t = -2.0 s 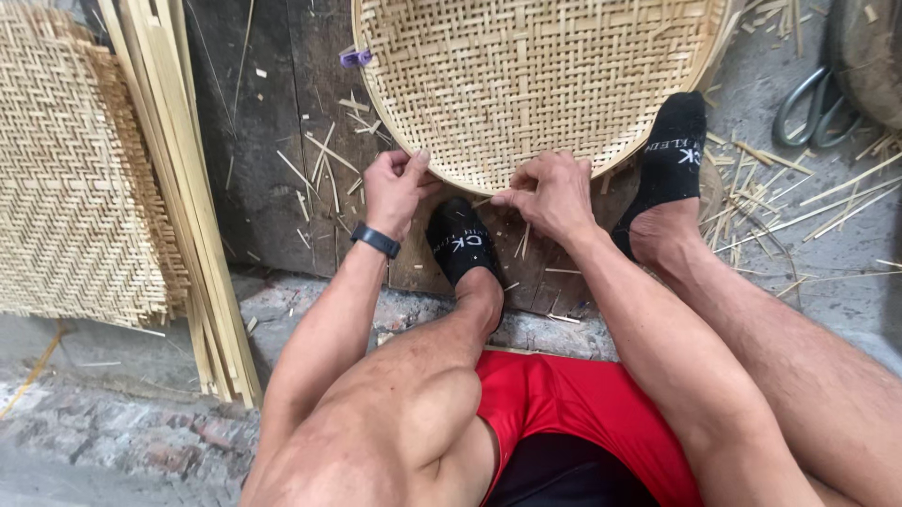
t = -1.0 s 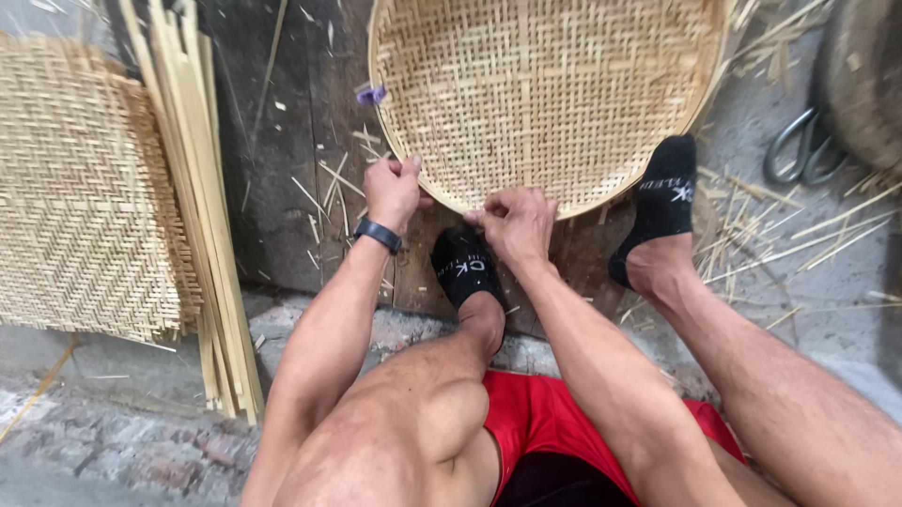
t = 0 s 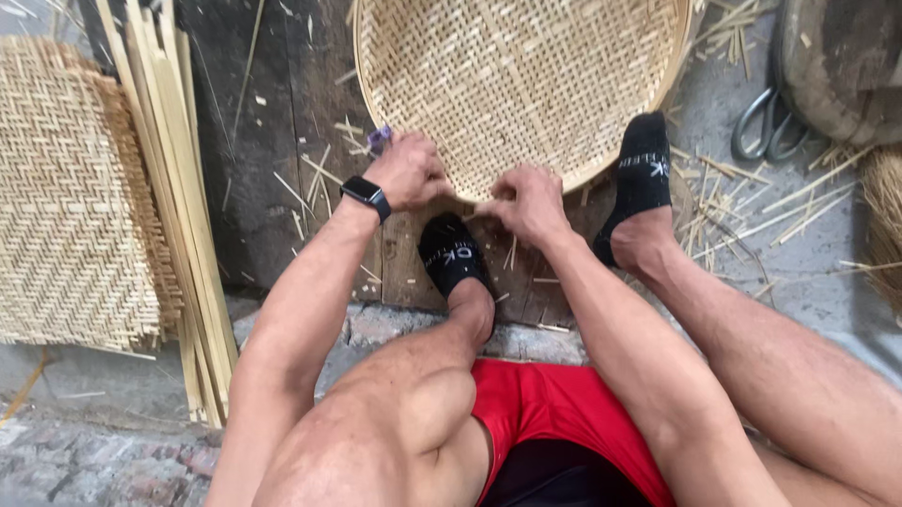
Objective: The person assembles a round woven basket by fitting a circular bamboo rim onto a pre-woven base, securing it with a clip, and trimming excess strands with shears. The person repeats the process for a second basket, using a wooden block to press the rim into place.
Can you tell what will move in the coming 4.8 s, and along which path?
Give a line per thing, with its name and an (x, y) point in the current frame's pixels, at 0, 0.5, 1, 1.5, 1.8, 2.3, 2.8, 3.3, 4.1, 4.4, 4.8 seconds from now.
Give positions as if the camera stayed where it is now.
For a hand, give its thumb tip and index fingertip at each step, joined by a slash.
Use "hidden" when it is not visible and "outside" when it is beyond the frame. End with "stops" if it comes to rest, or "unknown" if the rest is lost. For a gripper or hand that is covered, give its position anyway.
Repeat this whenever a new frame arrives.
round woven bamboo basket: (521, 54) (521, 41) (517, 48) (476, 32) (477, 43) (471, 25) (466, 26) (454, 59) (465, 62) (464, 66) (421, 8)
purple clip: (379, 138) (379, 138) (379, 138) (379, 138) (379, 138) (379, 138) (379, 138) (379, 138) (379, 138) (379, 138) outside
left hand: (448, 192)/(441, 179) (443, 179)/(420, 169) (451, 176)/(453, 181) (430, 173)/(426, 171) (439, 178)/(438, 180) (401, 154)/(392, 154) (419, 169)/(415, 163) (350, 127)/(338, 132) (350, 88)/(323, 87) outside outside
right hand: (478, 212)/(496, 196) (534, 171)/(545, 165) (527, 183)/(528, 185) (536, 162)/(543, 158) (526, 161)/(532, 167) (536, 158)/(544, 156) (536, 159)/(550, 156) (600, 35)/(620, 43) outside outside outside

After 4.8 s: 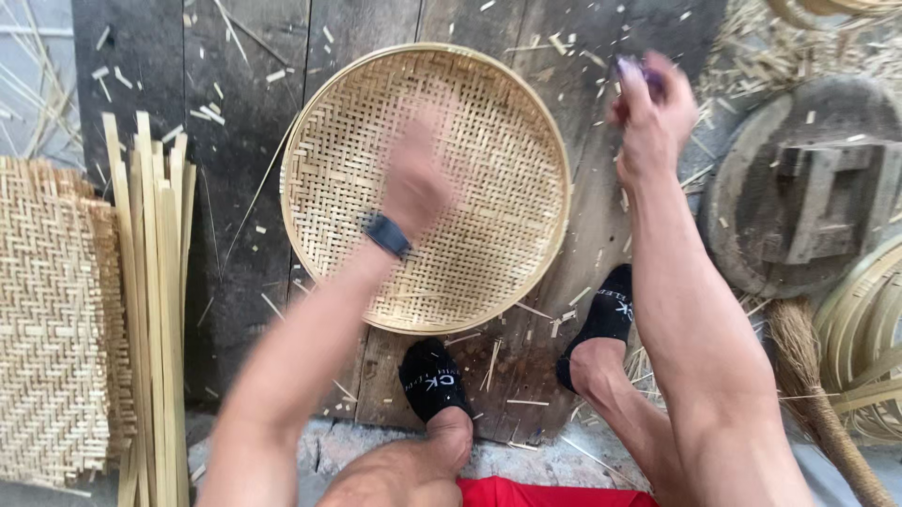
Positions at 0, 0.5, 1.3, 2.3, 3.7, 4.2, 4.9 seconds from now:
round woven bamboo basket: (426, 189) (398, 188) (415, 187) (439, 192) (447, 196) (466, 390) (438, 349)
purple clip: (634, 76) (614, 138) stops
left hand: (448, 169)/(446, 123) (420, 322)/(409, 300) (447, 313)/(437, 294) (430, 314)/(416, 309) (312, 166)/(310, 146) (441, 434)/(413, 369) (371, 395)/(336, 321)
right hand: (615, 74)/(633, 57) (525, 249)/(513, 236) (544, 235)/(543, 232) (474, 315)/(483, 304) (582, 173)/(605, 153) (533, 417)/(511, 312) (563, 376)/(552, 275)

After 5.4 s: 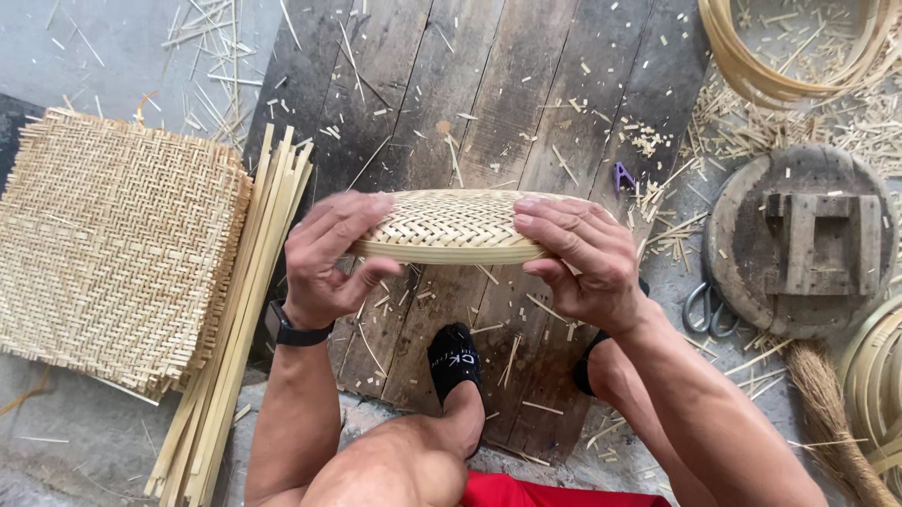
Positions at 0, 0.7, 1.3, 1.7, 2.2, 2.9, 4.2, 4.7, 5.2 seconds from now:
round woven bamboo basket: (458, 227) (488, 227) (503, 247) (491, 240) (489, 250) (481, 152) outside stops
purple clip: (623, 177) (623, 177) (623, 177) (623, 177) (623, 177) (623, 177) (615, 205) (705, 244) (794, 282)
round wooden block: (801, 241) (801, 241) (801, 241) (801, 241) (801, 241) (801, 241) (801, 241) (801, 241) (799, 271)
left hand: (401, 258)/(383, 205) (412, 289)/(402, 291) (411, 238)/(391, 238) (404, 228)/(392, 234) (381, 227)/(400, 234) (340, 235)/(351, 238) unknown
right hand: (521, 259)/(523, 217) (593, 250)/(591, 246) (591, 250)/(615, 248) (600, 252)/(597, 250) (609, 251)/(590, 247) (574, 212)/(557, 206) (588, 229)/(612, 195) (750, 263)/(774, 257) (763, 281)/(791, 285)

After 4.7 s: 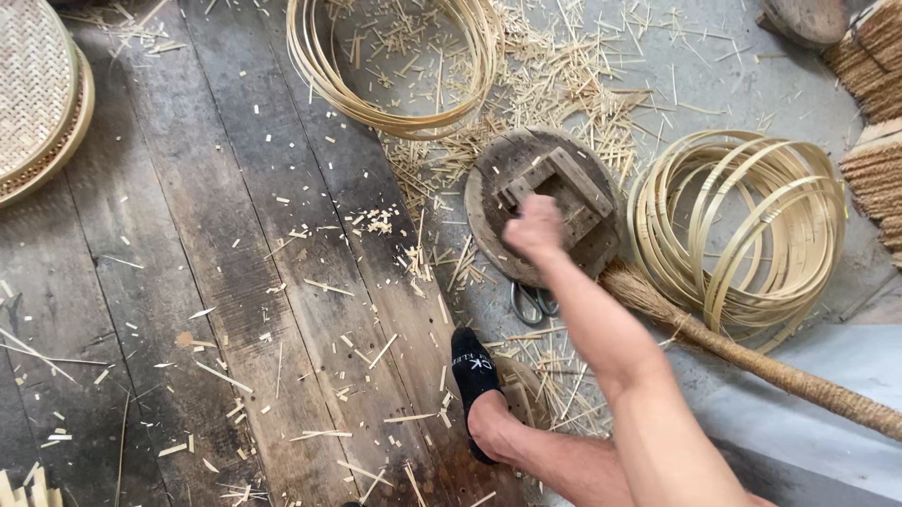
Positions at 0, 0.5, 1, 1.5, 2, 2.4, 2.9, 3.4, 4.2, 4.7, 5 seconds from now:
purple clip: (470, 242) (549, 220) hidden hidden hidden hidden hidden (537, 285) stops
round wooden block: (545, 207) (546, 210) (413, 318) (358, 378) (298, 332) stops
right hand: (516, 228)/(525, 212) (534, 233)/(553, 220) (459, 307)/(464, 317) (451, 270)/(438, 294) (473, 271)/(476, 270) (500, 273)/(526, 248) (459, 275)/(474, 270) (453, 287)/(461, 276) (446, 291)/(455, 278) (448, 285)/(460, 277) (444, 241)/(423, 257)

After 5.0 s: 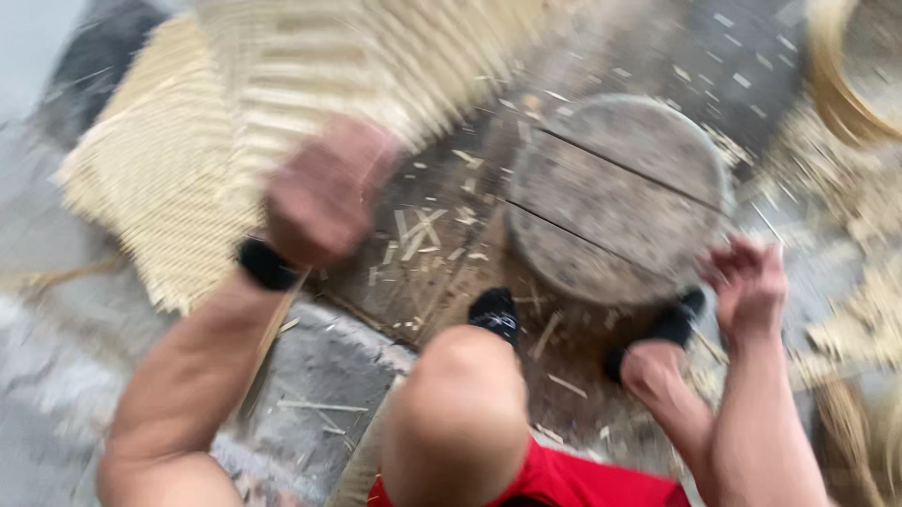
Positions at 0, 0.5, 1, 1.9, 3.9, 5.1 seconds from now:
square woven bamboo mat: (374, 63) (624, 228) (613, 211) (691, 218) (626, 225) (626, 225)
thin bamboo hoop: hidden hidden hidden hidden outside (713, 211)
left hand: (369, 165)/(373, 142) (523, 239)/(535, 207) (507, 182)/(497, 171) (572, 257)/(577, 256) (551, 159)/(535, 122) (544, 127)/(557, 155)
right hand: (780, 243)/(733, 239) (701, 285)/(708, 274) (698, 267)/(717, 259) (591, 274)/(617, 236) outside outside/(870, 256)

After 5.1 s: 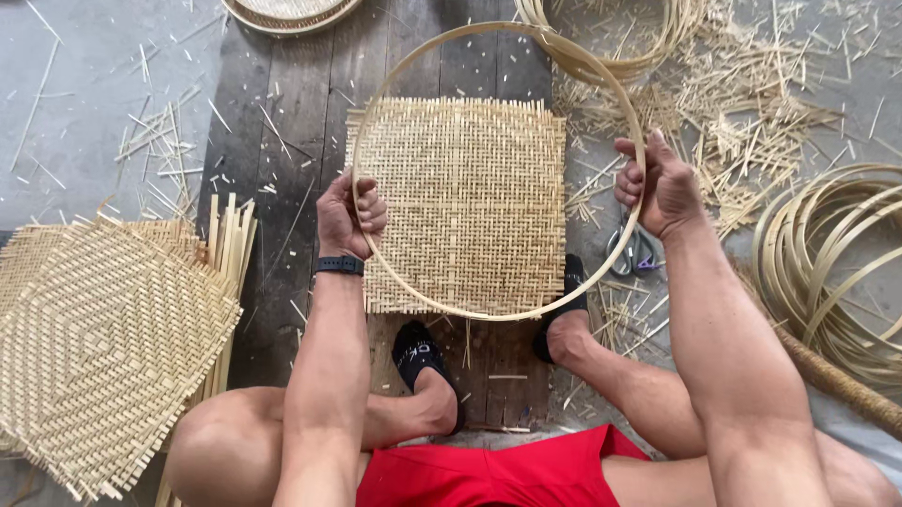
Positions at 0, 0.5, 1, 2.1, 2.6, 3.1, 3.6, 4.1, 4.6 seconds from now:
thin bamboo hoop: (499, 170) (492, 172) (584, 235) (584, 218) (576, 196) (496, 88) (486, 125) (465, 148) (464, 199)
left hand: (348, 168)/(369, 184) (338, 190)/(360, 204) (438, 153)/(454, 187) (398, 160)/(413, 217) (346, 138)/(414, 173) (324, 156)/(353, 161) (313, 161)/(337, 178) (318, 182)/(334, 192) (359, 209)/(351, 208)
right hand: (658, 130)/(620, 149) (623, 138)/(612, 153) (476, 171)/(538, 125) (650, 69)/(672, 98) (751, 77)/(751, 130) (672, 130)/(633, 121) (663, 126)/(654, 98) (622, 147)/(613, 123) (562, 207)/(559, 184)

